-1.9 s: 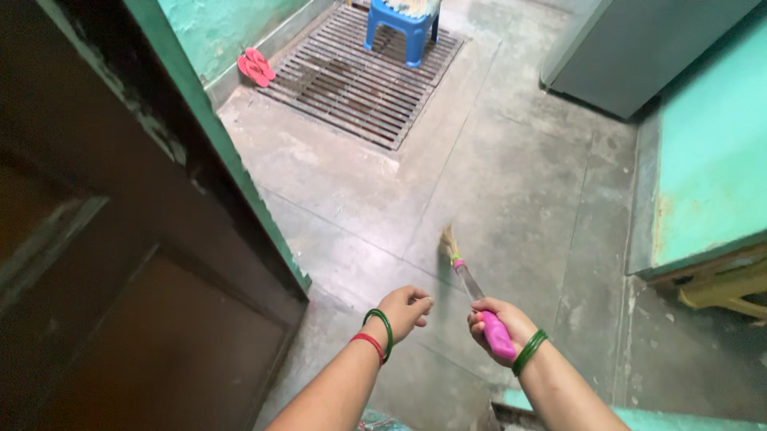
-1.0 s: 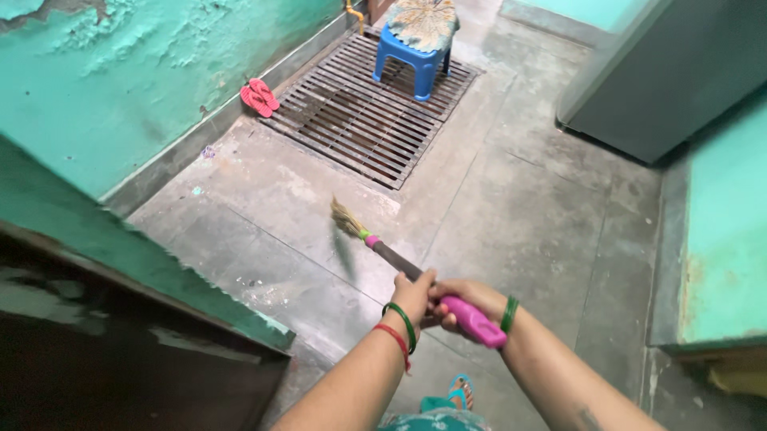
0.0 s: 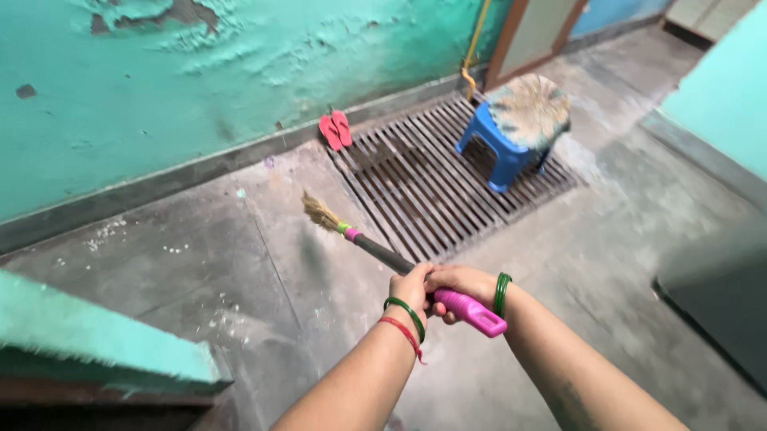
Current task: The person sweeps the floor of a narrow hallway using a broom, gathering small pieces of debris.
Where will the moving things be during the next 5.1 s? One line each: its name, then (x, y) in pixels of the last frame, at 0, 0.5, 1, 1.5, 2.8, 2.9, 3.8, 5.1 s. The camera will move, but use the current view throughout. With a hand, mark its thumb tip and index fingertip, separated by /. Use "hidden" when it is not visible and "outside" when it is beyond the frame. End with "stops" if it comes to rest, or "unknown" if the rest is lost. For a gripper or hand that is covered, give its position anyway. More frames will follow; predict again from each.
grass broom with pink handle: (383, 254) (383, 205) (391, 234) (434, 361) (372, 260) (373, 264) outside (300, 408)
left hand: (428, 263)/(433, 270) (416, 197)/(423, 208) (411, 208)/(424, 218) (437, 311)/(447, 310) (429, 249)/(411, 270) (421, 251)/(405, 272) (406, 399)/(410, 386) outside/(392, 422)
right hand: (426, 286)/(421, 286) (425, 210)/(430, 221) (415, 224)/(434, 232) (449, 316)/(461, 318) (392, 253)/(391, 254) (398, 251)/(394, 253) (411, 387)/(407, 393) (319, 392)/(323, 389)

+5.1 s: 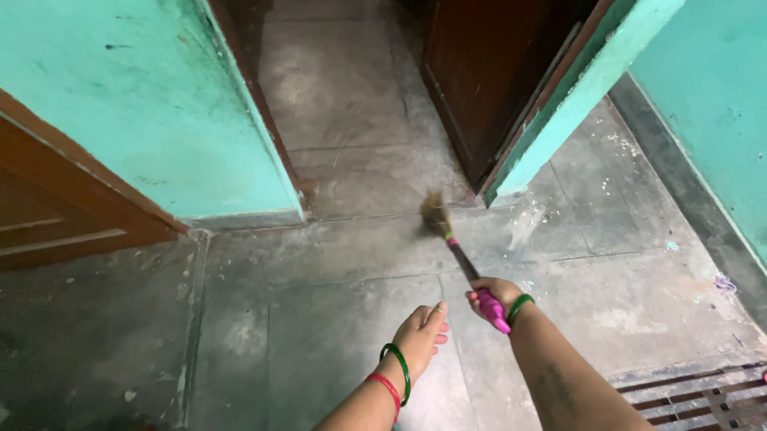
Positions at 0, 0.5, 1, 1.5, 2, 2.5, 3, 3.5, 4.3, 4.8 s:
grass broom with pink handle: (465, 263) (482, 263) (487, 292) (519, 323) (610, 366) outside outside outside outside (652, 395)
left hand: (443, 303)/(446, 316) (447, 309)/(452, 322) (456, 320)/(456, 331) (498, 350)/(493, 358) (572, 399)/(562, 401) outside outside (649, 428)/(629, 426) outside (666, 418)/(637, 406)
right hand: (472, 280)/(472, 285) (489, 282)/(487, 287) (499, 321)/(499, 325) (535, 367)/(536, 357) (616, 412)/(622, 396) outside outside outside outside outside

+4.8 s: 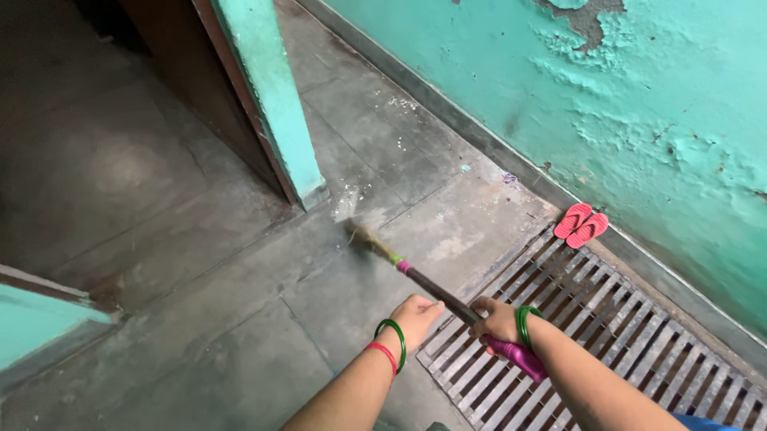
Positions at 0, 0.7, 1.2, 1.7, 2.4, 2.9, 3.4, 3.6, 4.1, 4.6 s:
grass broom with pink handle: (437, 292) (411, 274) (434, 241) (418, 234) (391, 230) (384, 229) (412, 205) (390, 215) (360, 173) (370, 169)
left hand: (443, 303)/(432, 307) (430, 280)/(425, 290) (414, 259)/(410, 269) (400, 252)/(396, 262) (381, 249)/(378, 257) (382, 244)/(381, 252) (389, 233)/(389, 242) (392, 228)/(391, 237) (371, 181)/(369, 191) (362, 172)/(358, 185)
right hand: (473, 334)/(468, 311) (457, 319)/(454, 297) (457, 280)/(457, 266) (432, 261)/(436, 253) (414, 250)/(415, 243) (406, 253)/(408, 245) (422, 238)/(428, 227) (413, 237)/(416, 233) (373, 199)/(370, 207) (368, 190)/(360, 192)

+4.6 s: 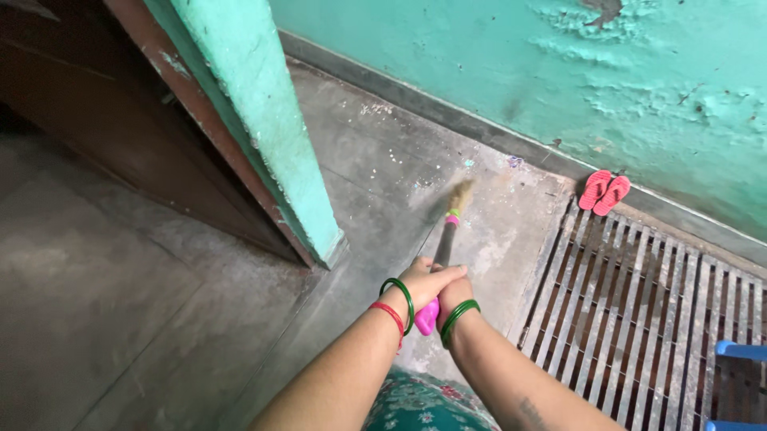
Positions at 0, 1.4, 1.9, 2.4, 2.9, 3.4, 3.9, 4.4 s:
grass broom with pink handle: (445, 245) (416, 309) (399, 264) (417, 275) (449, 266) (440, 247) (514, 270) (542, 239)
left hand: (464, 269)/(440, 268) (433, 317)/(420, 330) (409, 296)/(394, 289) (421, 292)/(411, 297) (438, 283)/(434, 295) (457, 276)/(437, 277) (510, 282)/(504, 298) (540, 257)/(539, 270)
right hand: (442, 263)/(430, 266) (413, 307)/(388, 310) (398, 301)/(389, 304) (407, 295)/(395, 303) (427, 282)/(423, 280) (442, 282)/(438, 280) (493, 289)/(486, 292) (522, 267)/(521, 265)

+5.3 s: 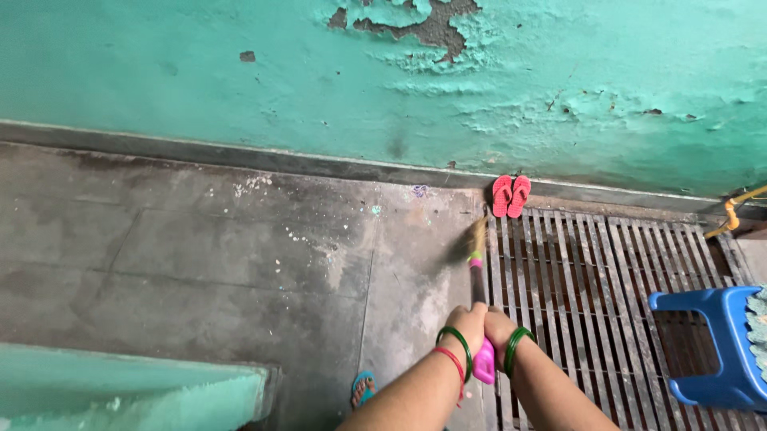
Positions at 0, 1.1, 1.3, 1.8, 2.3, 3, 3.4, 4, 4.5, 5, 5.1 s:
grass broom with pink handle: (477, 285) (496, 237) (487, 232) (505, 221) (518, 223) (497, 231) (443, 234) (484, 253) (445, 257) (475, 306) (458, 304)
left hand: (482, 303)/(476, 317) (516, 242)/(496, 254) (526, 241)/(518, 263) (521, 238)/(517, 252) (522, 242)/(520, 257) (490, 246)/(498, 265) (450, 245)/(454, 260) (464, 255)/(466, 272) (470, 274)/(470, 293) (495, 322)/(484, 335) (498, 321)/(494, 338)
right hand: (469, 315)/(465, 316) (504, 261)/(498, 274) (513, 257)/(506, 267) (503, 242)/(502, 251) (516, 245)/(510, 254) (497, 256)/(496, 265) (464, 262)/(461, 250) (487, 285)/(490, 283) (465, 299)/(465, 288) (487, 345)/(489, 338) (487, 339)/(482, 336)

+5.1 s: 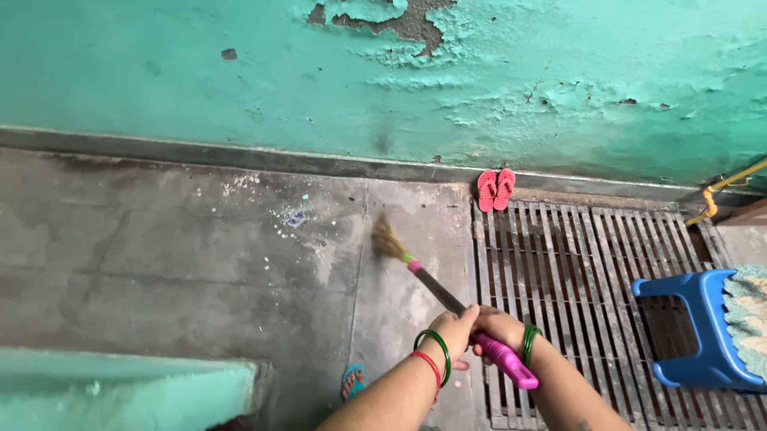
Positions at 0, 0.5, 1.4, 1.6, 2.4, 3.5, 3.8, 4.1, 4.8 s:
grass broom with pink handle: (439, 291) (449, 352) (441, 324) (392, 316) (366, 280) (426, 200) (369, 204) (398, 206) (321, 191)
left hand: (476, 305)/(474, 322) (463, 366)/(466, 378) (449, 340)/(453, 352) (416, 331)/(410, 337) (400, 298)/(391, 302) (426, 205)/(425, 220) (402, 206)/(387, 219) (411, 210)/(412, 226) (327, 208)/(332, 218)
right hand: (468, 324)/(463, 322) (443, 373)/(432, 386) (436, 349)/(431, 357) (413, 340)/(405, 343) (395, 313)/(385, 305) (416, 222)/(407, 227) (400, 220)/(394, 223) (401, 228)/(392, 236) (322, 219)/(311, 220)

